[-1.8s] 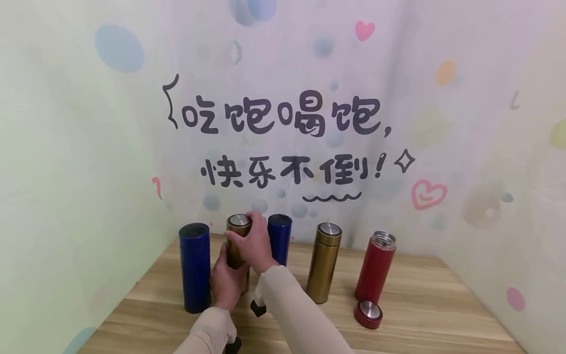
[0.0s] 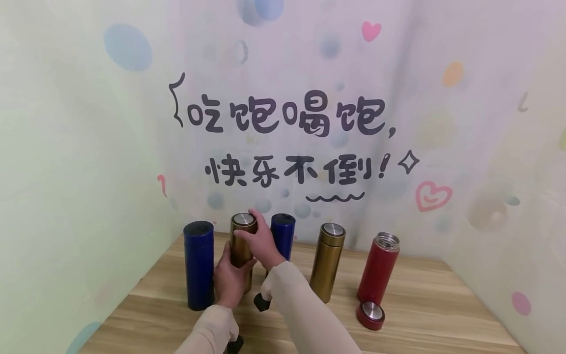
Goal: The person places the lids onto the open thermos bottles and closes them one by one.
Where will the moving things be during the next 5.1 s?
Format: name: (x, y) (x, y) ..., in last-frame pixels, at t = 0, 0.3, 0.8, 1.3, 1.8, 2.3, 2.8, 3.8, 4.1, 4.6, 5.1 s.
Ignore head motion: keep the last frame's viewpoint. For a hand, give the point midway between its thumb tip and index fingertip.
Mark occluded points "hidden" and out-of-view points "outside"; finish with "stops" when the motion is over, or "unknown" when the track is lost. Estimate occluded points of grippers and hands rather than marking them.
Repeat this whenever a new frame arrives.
left hand: (241, 248) (241, 247) (241, 248) (241, 248) (240, 248) (241, 248) (241, 248) (241, 249) (240, 254) (242, 262) (268, 271)
right hand: (242, 218) (241, 220) (240, 219) (240, 220) (241, 220) (240, 218) (241, 219) (243, 219) (249, 219) (263, 234) (290, 252)

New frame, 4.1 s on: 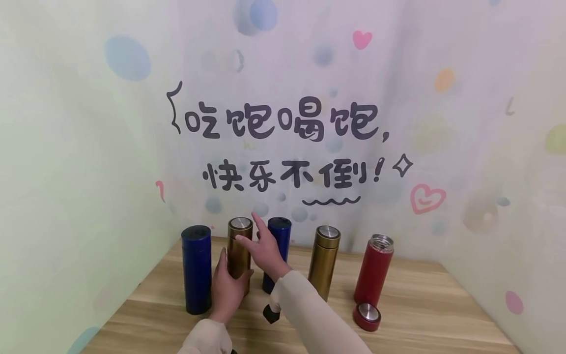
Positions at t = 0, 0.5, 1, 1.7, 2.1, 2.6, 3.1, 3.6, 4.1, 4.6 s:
left hand: (236, 257) (239, 264) (264, 274) (305, 284) (322, 286) (344, 282) (357, 271) (365, 260) (371, 252) (371, 254)
right hand: (245, 222) (259, 237) (286, 255) (329, 281) (352, 291) (364, 298) (362, 310) stops

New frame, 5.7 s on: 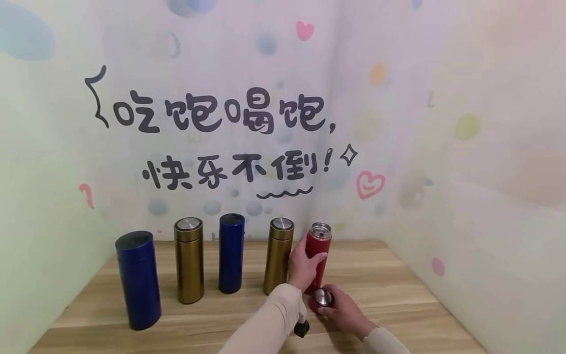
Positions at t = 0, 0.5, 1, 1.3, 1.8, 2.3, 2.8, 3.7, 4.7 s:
red thermos lid with steel top: (322, 299) (324, 300) (333, 290) (338, 275) (340, 265) (343, 249) (337, 237) (324, 227) (320, 226)
right hand: (318, 299) (322, 298) (331, 289) (337, 274) (341, 262) (344, 248) (341, 235) (326, 223) (322, 222)

